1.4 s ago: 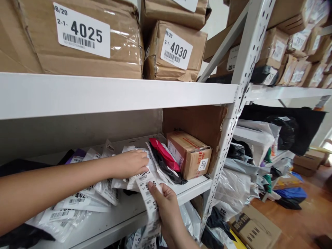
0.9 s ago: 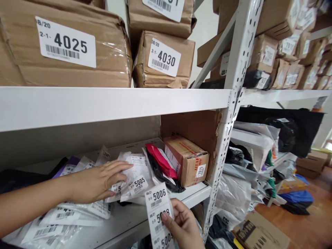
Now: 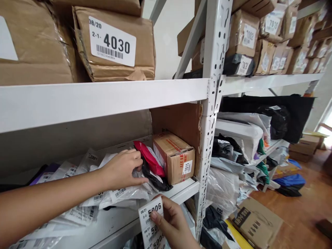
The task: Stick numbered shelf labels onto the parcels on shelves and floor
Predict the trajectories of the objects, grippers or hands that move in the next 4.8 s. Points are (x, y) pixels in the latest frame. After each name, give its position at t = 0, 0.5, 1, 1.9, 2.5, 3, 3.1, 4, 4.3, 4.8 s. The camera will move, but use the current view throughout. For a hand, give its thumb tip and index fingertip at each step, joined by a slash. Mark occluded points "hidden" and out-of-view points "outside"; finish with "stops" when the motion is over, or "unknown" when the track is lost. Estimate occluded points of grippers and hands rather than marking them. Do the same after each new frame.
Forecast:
strip of numbered labels: (154, 227) (142, 219) (143, 215) (151, 227) (144, 214) (160, 217) (162, 219) (145, 212) (146, 213) (152, 221)
black mailer bag: (155, 178) (155, 178) (155, 178) (155, 178) (155, 178) (150, 172) (149, 172) (148, 175) (149, 177) (148, 183)
thin white mailer bag: (141, 178) (137, 172) (134, 171) (139, 183) hidden hidden hidden hidden hidden hidden
left hand: (145, 180)/(137, 173) (134, 179)/(147, 180) (143, 177)/(145, 178) (140, 186)/(143, 179) (145, 173)/(138, 178) unknown
right hand: (153, 211)/(150, 213) (142, 194)/(137, 194) (143, 176)/(139, 184) (148, 218)/(149, 211) (145, 177)/(142, 186) (154, 192)/(160, 205) (156, 195)/(163, 208) (144, 178)/(146, 189) (142, 182)/(144, 190) (157, 226)/(157, 222)

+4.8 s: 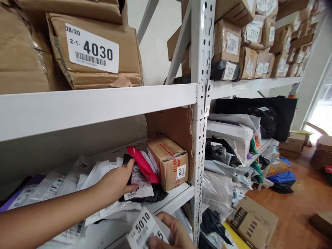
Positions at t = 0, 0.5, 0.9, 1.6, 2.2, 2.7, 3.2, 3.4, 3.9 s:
strip of numbered labels: (145, 232) (142, 210) (141, 204) (143, 218) (164, 248) outside outside outside outside
pink mailer bag: (143, 164) (141, 168) (139, 167) (138, 170) (136, 172) (140, 165) stops
label 5010: (141, 225) (140, 203) (138, 183) (136, 187) (136, 191) (139, 186) stops
left hand: (135, 184)/(133, 168) (121, 192)/(126, 198) (141, 175)/(133, 183) (137, 178)/(134, 182) (137, 179)/(133, 181) outside outside outside/(148, 245) (142, 244)/(146, 241)
right hand: (149, 237)/(151, 233) (148, 204)/(143, 201) (142, 185)/(133, 193) (141, 182)/(141, 196) (161, 226)/(168, 236) outside outside outside outside

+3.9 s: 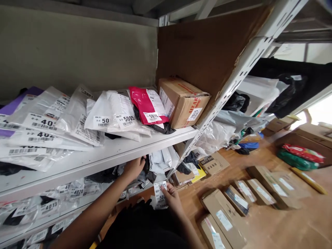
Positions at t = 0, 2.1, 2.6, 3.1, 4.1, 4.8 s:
strip of numbered labels: (160, 195) (164, 175) (163, 173) (157, 176) (141, 184) (157, 191)
left hand: (143, 160)/(146, 159) (147, 160)/(147, 159) (146, 161)/(147, 159) (144, 160)/(145, 158) (143, 171)/(140, 173) (145, 167)/(148, 168)
right hand: (161, 186)/(160, 186) (167, 165)/(164, 165) (167, 162)/(165, 163) unknown

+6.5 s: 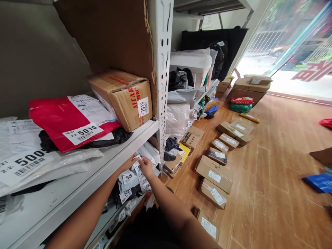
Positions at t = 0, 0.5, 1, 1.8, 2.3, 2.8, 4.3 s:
strip of numbered labels: (142, 177) (143, 183) (152, 191) (153, 178) (154, 171) (154, 177) hidden
left hand: (137, 157)/(136, 159) (140, 160)/(137, 157) (137, 160)/(140, 156) (152, 159)/(150, 158) (153, 159)/(150, 160) (149, 158)/(149, 156) (157, 154)/(155, 154)
right hand: (136, 157)/(138, 162) (137, 160)/(141, 168) (153, 175)/(155, 179) unknown

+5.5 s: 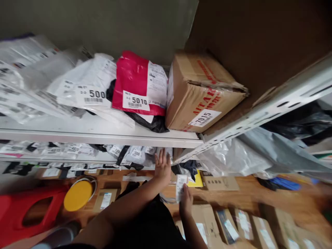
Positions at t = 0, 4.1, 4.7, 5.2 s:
strip of numbered labels: (181, 187) outside outside outside
left hand: (171, 167)/(171, 156) outside outside outside
right hand: (183, 182)/(179, 182) (145, 239)/(150, 230) outside outside

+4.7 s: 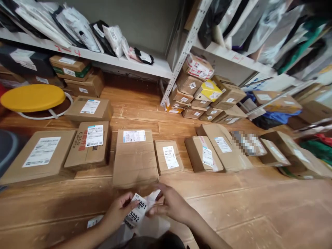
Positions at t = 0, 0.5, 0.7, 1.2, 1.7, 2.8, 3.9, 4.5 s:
strip of numbered labels: (136, 213) (148, 213) (154, 207) (157, 224) (148, 219) (121, 216) (99, 233) (82, 231)
left hand: (142, 200)/(136, 207) (151, 197)/(145, 205) (157, 196)/(153, 200) (162, 237)/(159, 215) (151, 226)/(147, 215) (127, 196)/(126, 203) (100, 222)/(112, 208) (87, 206)/(94, 208)
right hand: (148, 213)/(148, 195) (155, 198)/(157, 201) (161, 187)/(162, 190) (171, 172)/(173, 175) (156, 201)/(149, 201) (130, 196)/(134, 198) (128, 202)/(127, 200) (114, 205)/(117, 203)

